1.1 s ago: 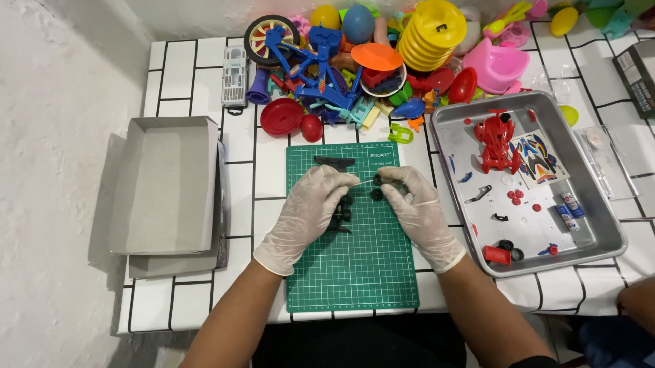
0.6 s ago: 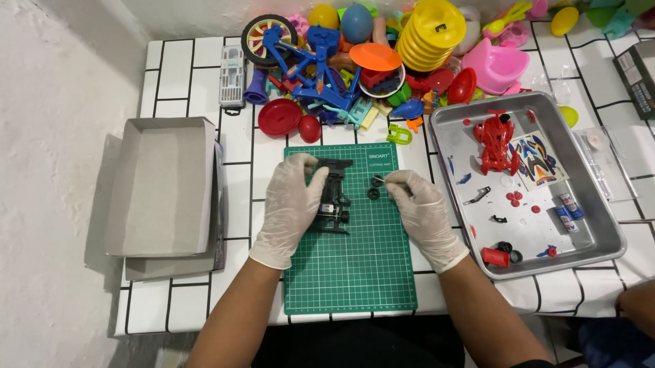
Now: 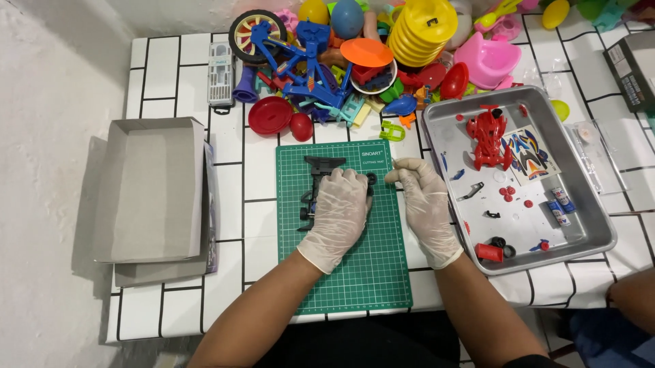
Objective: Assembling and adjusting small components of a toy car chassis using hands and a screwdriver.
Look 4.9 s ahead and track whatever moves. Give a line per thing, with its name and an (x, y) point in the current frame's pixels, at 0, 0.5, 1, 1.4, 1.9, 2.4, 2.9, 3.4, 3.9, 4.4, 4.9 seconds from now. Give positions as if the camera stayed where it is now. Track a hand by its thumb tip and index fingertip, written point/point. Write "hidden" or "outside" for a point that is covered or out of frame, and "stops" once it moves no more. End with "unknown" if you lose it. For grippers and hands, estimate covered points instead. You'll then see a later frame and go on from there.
thin metal axle rod: (395, 167) (385, 189) (390, 191) (388, 191) (374, 195) (369, 199) (371, 194) (374, 187) (374, 189) (372, 183) (375, 181)
small black wheel: (369, 190) (363, 188) (364, 190) (361, 189) (356, 191) (358, 197) (358, 192) (350, 186) (352, 189) (351, 186) (366, 197)
left hand: (369, 203)/(360, 189) (369, 197)/(368, 176) (373, 200)/(369, 178) (371, 199)/(366, 177) (368, 199)/(367, 177) (370, 204)/(369, 182) (369, 201)/(369, 180) (361, 194)/(360, 175) (363, 198)/(362, 179) (357, 193)/(353, 173) (368, 201)/(366, 180)
right hand: (401, 169)/(395, 163) (394, 184)/(400, 179) (386, 191)/(395, 191) (385, 191)/(393, 191) (371, 196)/(368, 187) (373, 200)/(369, 197) (366, 198)/(363, 192) (374, 191)/(374, 182) (379, 190)/(378, 189) (384, 189)/(382, 177) (382, 186)/(366, 188)

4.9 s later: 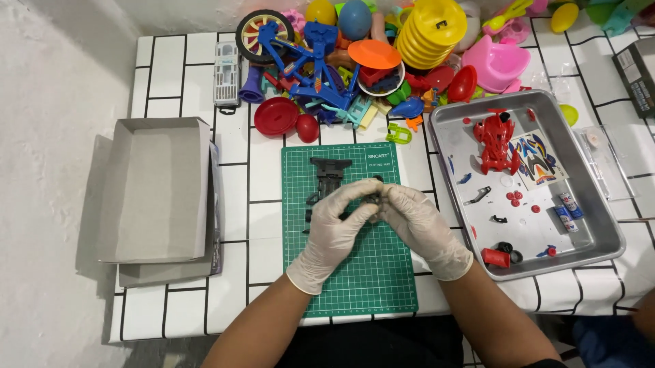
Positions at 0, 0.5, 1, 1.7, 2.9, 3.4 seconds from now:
thin metal axle rod: (382, 183) (385, 181) (383, 170) (366, 180) (368, 178) (374, 180)
small black wheel: (374, 199) (387, 182) (400, 172) (385, 182) stops
left hand: (376, 204)/(374, 182) (335, 178)/(338, 166) (328, 183)/(314, 189) (323, 181)/(316, 189) (327, 181)/(320, 190) (327, 181)/(321, 189)
right hand: (389, 189)/(373, 190) (397, 180)/(387, 178) (401, 176)/(401, 161) (379, 188)/(385, 172) stops

